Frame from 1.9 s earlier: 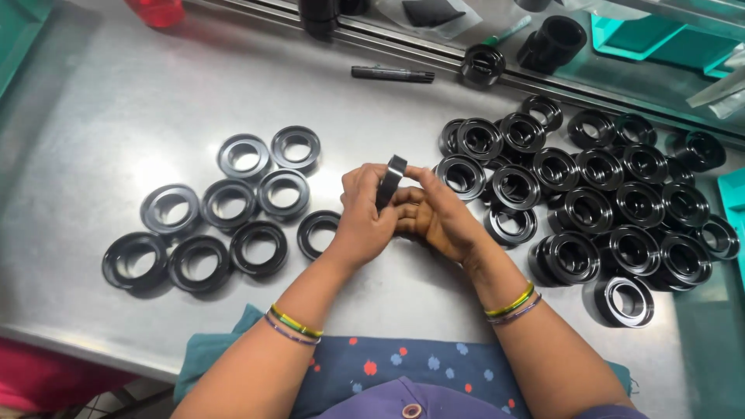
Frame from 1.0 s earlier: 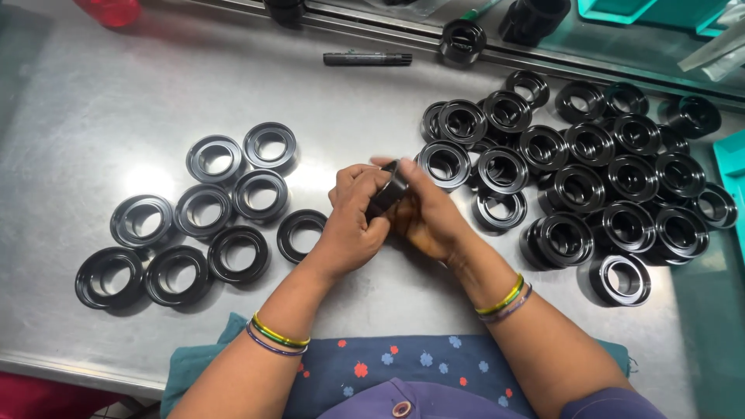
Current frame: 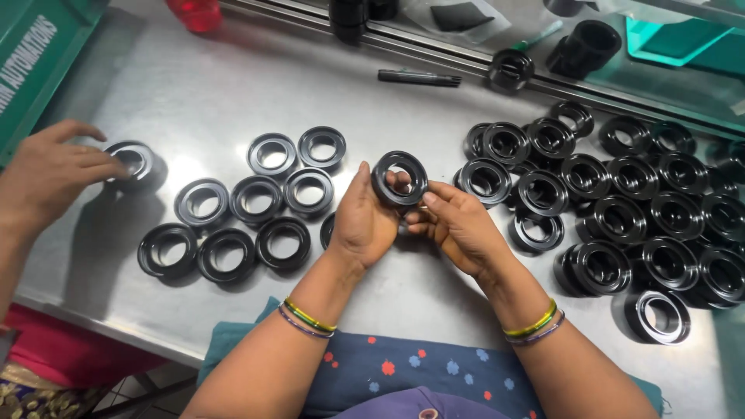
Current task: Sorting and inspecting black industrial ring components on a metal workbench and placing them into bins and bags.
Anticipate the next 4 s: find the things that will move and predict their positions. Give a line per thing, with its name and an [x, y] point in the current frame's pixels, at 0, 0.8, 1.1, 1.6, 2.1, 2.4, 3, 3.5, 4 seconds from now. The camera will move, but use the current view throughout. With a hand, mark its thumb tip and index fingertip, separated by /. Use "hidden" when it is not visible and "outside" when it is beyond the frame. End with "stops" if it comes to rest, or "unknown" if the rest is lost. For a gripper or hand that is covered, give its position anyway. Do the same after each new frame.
black metal ring: [399, 178] [382, 186] [413, 159] [426, 142] stops
black metal ring: [321, 149] [321, 149] [321, 149] [359, 158] [400, 190] [408, 188] [407, 188] [396, 177] [389, 166]
left hand: [368, 165]/[393, 177] [330, 158]/[380, 151] [354, 185]/[314, 153] [367, 175]/[359, 174] [401, 216]/[408, 184] [399, 218]/[411, 182] [399, 216]/[415, 189] [381, 185]/[391, 177] [359, 161]/[345, 163]
right hand: [429, 191]/[412, 186] [372, 230]/[361, 197] [402, 184]/[400, 175] [389, 201]/[388, 190] [418, 178]/[397, 172] [425, 171]/[400, 171] [413, 184]/[404, 167] [420, 178]/[403, 177] [385, 192]/[389, 177]

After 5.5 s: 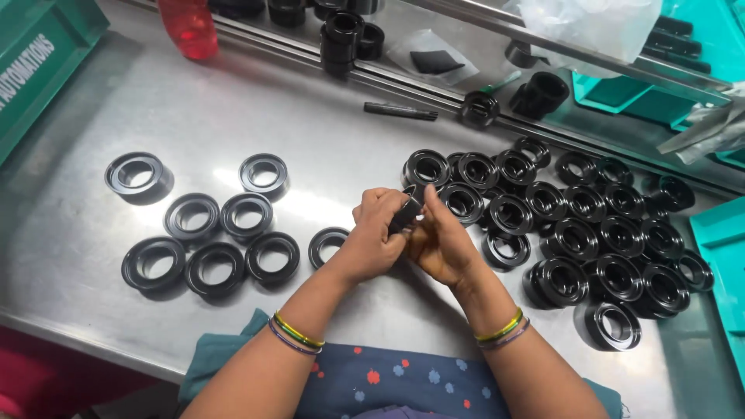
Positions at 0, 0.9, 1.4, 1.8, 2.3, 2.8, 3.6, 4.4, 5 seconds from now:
black metal ring: [406, 212] [405, 213] [379, 219] [456, 260] [483, 259] stops
black metal ring: [264, 175] [264, 175] [264, 175] [264, 175] [358, 203] [409, 227] [417, 226] [428, 230] [425, 229]
left hand: [399, 238]/[412, 205] [396, 236]/[411, 210] [352, 181]/[372, 199] [334, 194]/[291, 170] [380, 219]/[361, 214] [406, 249]/[414, 224] [408, 253]/[422, 229] [412, 254]/[432, 222] [401, 204]/[424, 227]
right hand: [423, 197]/[398, 198] [419, 197]/[400, 188] [411, 214]/[394, 224] [447, 285]/[452, 270] [389, 243]/[394, 232] [441, 205]/[401, 225] [421, 232]/[414, 208] [451, 209]/[422, 207] [427, 218]/[424, 217]

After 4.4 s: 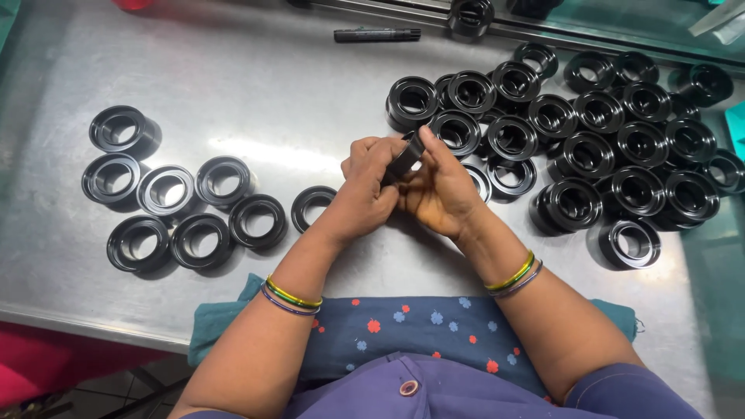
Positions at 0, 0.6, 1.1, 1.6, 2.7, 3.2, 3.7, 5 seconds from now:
black metal ring: [404, 159] [403, 159] [389, 166] [462, 175] [600, 207] [591, 208] [609, 198] hidden
left hand: [391, 189]/[408, 150] [370, 135]/[400, 156] [332, 116]/[406, 126] [371, 210]/[327, 215] unknown
right hand: [425, 131]/[394, 134] [403, 147]/[401, 146] [381, 199]/[374, 167] [446, 209]/[445, 173] [551, 237]/[571, 185] [564, 226]/[563, 179] [577, 238]/[589, 169] outside

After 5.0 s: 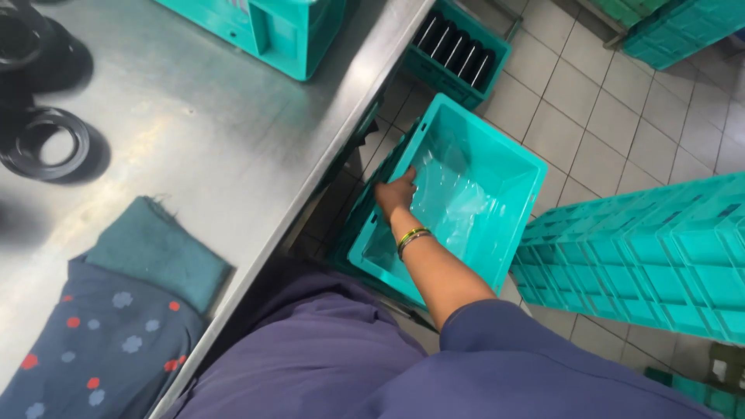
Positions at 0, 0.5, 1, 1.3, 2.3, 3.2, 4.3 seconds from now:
teal crate with plastic liner: [452, 207] [488, 198] outside outside outside outside outside
right hand: [375, 183]/[414, 169] [466, 141]/[473, 120] outside outside outside [250, 14]/outside outside

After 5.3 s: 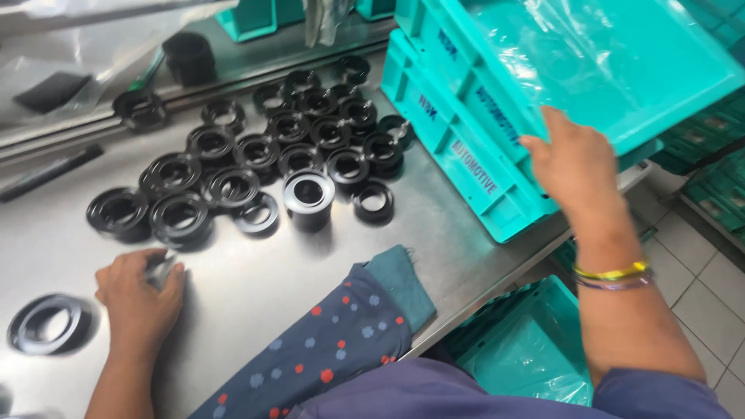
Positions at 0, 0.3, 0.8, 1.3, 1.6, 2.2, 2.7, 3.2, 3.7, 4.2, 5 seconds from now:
black metal ring: [309, 191] [309, 191] [309, 191] [327, 222] hidden hidden hidden hidden hidden hidden hidden
stack of black rings: [310, 200] [310, 200] [310, 199] [322, 235] [316, 264] [591, 114] [574, 138] stops
black metal ring: [372, 201] [372, 201] [372, 201] [372, 201] [372, 201] [372, 201] [372, 201] [347, 168] hidden hidden hidden
stack of black rings: [347, 170] [347, 170] [347, 170] [347, 170] [347, 170] [347, 170] [347, 170] [346, 175] [368, 203] [430, 179] hidden
teal crate with plastic liner: [576, 76] [556, 83] stops
left hand: [181, 270]/[166, 259] [182, 272]/[167, 258] [194, 275]/[170, 253] [187, 268]/[160, 251] [178, 272]/[152, 253] [177, 272]/[153, 260] [176, 282]/[152, 260] [176, 283]/[150, 260] [180, 276]/[156, 253] stops
right hand: [524, 141]/[546, 110] [489, 157]/[510, 109] [313, 215]/[274, 175] [321, 261]/[295, 202] [321, 257]/[319, 220] [579, 113]/[573, 77] [553, 110]/[554, 92] [335, 196]/[317, 158] [363, 231]/[341, 192] [439, 162]/[437, 144] [554, 85]/[555, 67]

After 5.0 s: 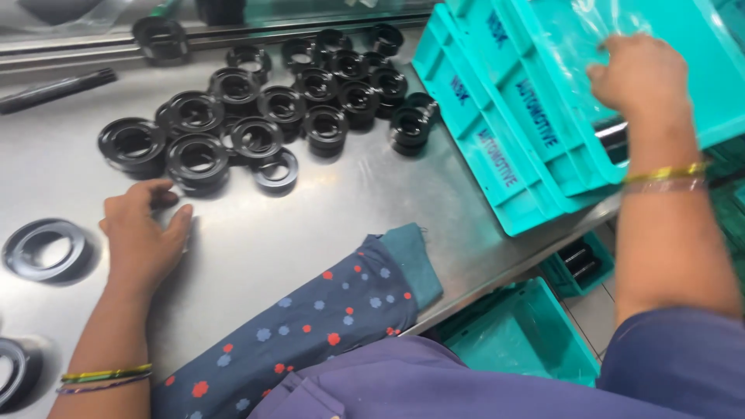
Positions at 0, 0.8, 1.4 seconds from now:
stack of black rings: [409, 129] [422, 105] [411, 147]
right hand: [590, 84]/[594, 67] [418, 122]/[416, 89] [400, 154]/[415, 115]

